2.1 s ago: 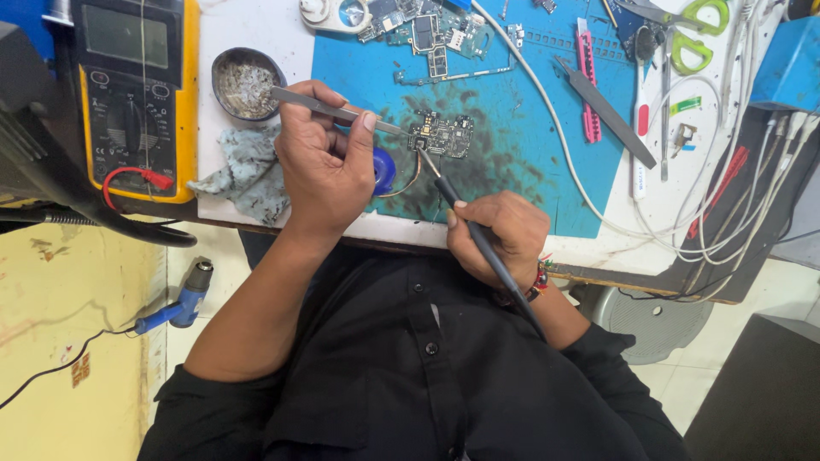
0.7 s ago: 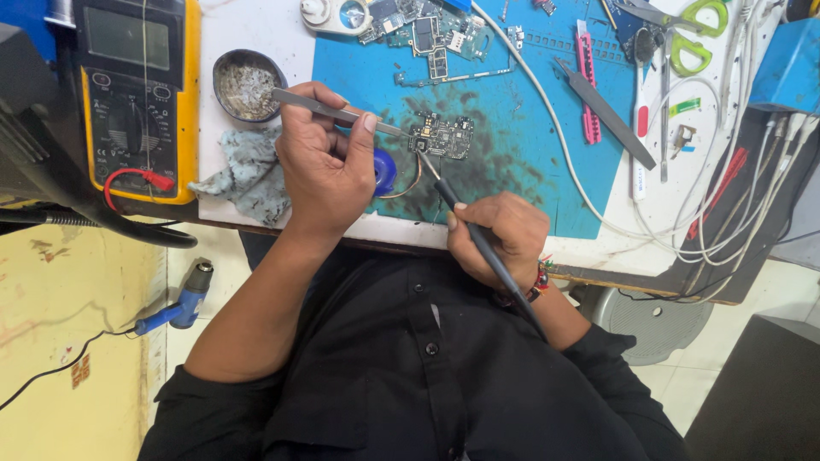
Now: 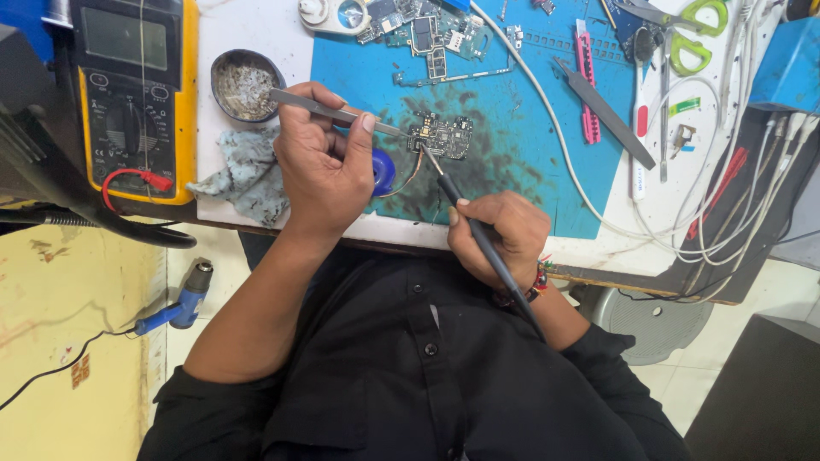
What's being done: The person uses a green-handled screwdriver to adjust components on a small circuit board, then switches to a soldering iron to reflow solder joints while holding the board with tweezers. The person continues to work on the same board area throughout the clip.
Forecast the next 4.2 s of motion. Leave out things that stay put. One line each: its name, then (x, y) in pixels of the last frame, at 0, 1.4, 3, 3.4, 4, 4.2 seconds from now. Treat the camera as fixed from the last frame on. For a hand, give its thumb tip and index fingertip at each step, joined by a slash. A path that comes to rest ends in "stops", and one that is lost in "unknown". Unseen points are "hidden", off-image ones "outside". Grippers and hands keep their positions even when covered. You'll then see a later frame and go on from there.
soldering iron with dark grey handle: (469, 218) (498, 240) (421, 31) hidden hidden hidden
metal tweezers: (338, 115) (328, 141) hidden hidden (546, 98) (546, 98)
left hand: (366, 114)/(336, 96) (346, 117)/(310, 103) (369, 151)/(348, 117) (351, 248)/(337, 246) (410, 226)/(402, 212) (412, 177)/(410, 114)
right hand: (455, 211)/(464, 206) (489, 230)/(499, 229) (382, 34)/outside unknown

